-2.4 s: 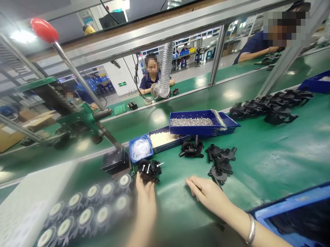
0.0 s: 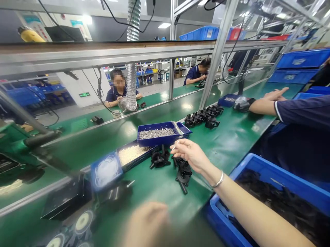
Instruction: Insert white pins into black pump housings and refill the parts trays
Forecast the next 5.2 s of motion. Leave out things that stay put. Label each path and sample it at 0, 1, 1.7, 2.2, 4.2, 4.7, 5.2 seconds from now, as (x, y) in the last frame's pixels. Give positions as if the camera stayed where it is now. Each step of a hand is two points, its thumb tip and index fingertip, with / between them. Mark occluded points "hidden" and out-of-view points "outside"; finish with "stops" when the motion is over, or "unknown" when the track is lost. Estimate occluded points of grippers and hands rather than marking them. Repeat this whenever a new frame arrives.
white pin: (175, 146) (152, 188) (150, 193) (150, 192) hidden hidden hidden
right hand: (163, 146)/(163, 146) (142, 192)/(144, 197) (141, 197)/(145, 205) (138, 194)/(142, 203) unknown

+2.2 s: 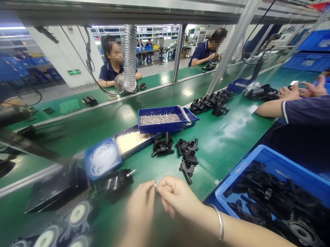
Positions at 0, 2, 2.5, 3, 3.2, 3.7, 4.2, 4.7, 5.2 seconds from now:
white pin: (155, 185) hidden hidden hidden (158, 179) (155, 186) (154, 185) (156, 186) (153, 173)

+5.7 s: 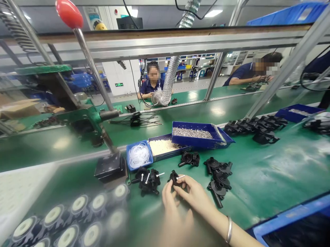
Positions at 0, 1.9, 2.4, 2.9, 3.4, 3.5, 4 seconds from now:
black pump housing: (174, 179) (159, 183) stops
white pin: (180, 177) (162, 186) stops
white pin: hidden hidden hidden (238, 144) (194, 190) (190, 190) (188, 197)
left hand: (174, 209)/(159, 183) (152, 150)/(148, 150) (152, 143)/(150, 147) (197, 217)/(194, 216) (172, 193)/(171, 195) (171, 191)/(170, 196) (173, 190)/(173, 196)
right hand: (164, 187)/(164, 186) (199, 135)/(199, 134) (199, 132)/(201, 134) (223, 140)/(216, 140) (182, 188)/(177, 191) (180, 189)/(176, 194) (177, 198)/(177, 204)

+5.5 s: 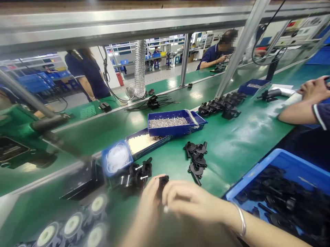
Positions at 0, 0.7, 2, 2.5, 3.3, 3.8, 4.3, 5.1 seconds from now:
black pump housing: (163, 185) (164, 191) (158, 184) (158, 184) (159, 180) (156, 176) (143, 160) (144, 163)
white pin: (166, 209) (160, 146) (161, 182) (161, 183) (162, 183) (158, 175) (137, 165) (147, 159)
black pump housing: hidden (164, 160) (177, 150) stops
left hand: (146, 179)/(152, 178) (145, 180)/(159, 184) (139, 178)/(151, 177) (139, 180)/(150, 177) (145, 186)/(148, 175) (137, 180)/(143, 171) (157, 190)/(160, 190) unknown
right hand: (156, 204)/(155, 208) (148, 148)/(151, 152) (154, 189)/(156, 194) (154, 190)/(156, 195) (154, 188)/(156, 195) (150, 190)/(148, 181) (133, 168)/(133, 162) (175, 115)/(176, 117)

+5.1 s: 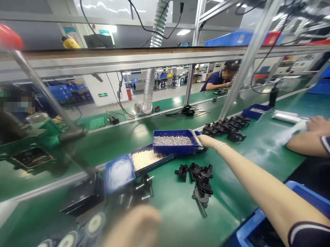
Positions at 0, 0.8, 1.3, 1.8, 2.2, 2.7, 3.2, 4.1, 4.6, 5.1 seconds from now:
black pump housing: (181, 172) (181, 172) (181, 172) (181, 172) (181, 172) (181, 172) (174, 182) (156, 206) (158, 208) (158, 208)
white pin: hidden hidden (195, 151) (170, 212) (166, 216) (168, 216) (175, 180) (169, 193) (161, 209) (162, 210)
right hand: (178, 136)/(180, 137) (185, 134)/(184, 136) (181, 157)/(181, 153) (157, 214)/(160, 221) (156, 220)/(160, 229) (157, 219)/(161, 229) (163, 182)/(162, 190) (158, 198)/(159, 205) (152, 214)/(153, 224) (153, 216)/(154, 224)

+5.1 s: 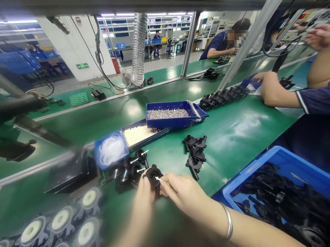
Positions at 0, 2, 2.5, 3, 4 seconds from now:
black pump housing: (154, 177) (150, 167) stops
white pin: (159, 179) (157, 163) stops
left hand: (132, 178)/(139, 171) (101, 213)/(109, 195) (131, 136)/(125, 136) (124, 134)/(121, 138) (155, 184)/(154, 181)
right hand: (150, 185)/(151, 191) (155, 169)/(154, 165) (177, 105)/(179, 106) (172, 111)/(173, 109) (164, 167)/(163, 168)

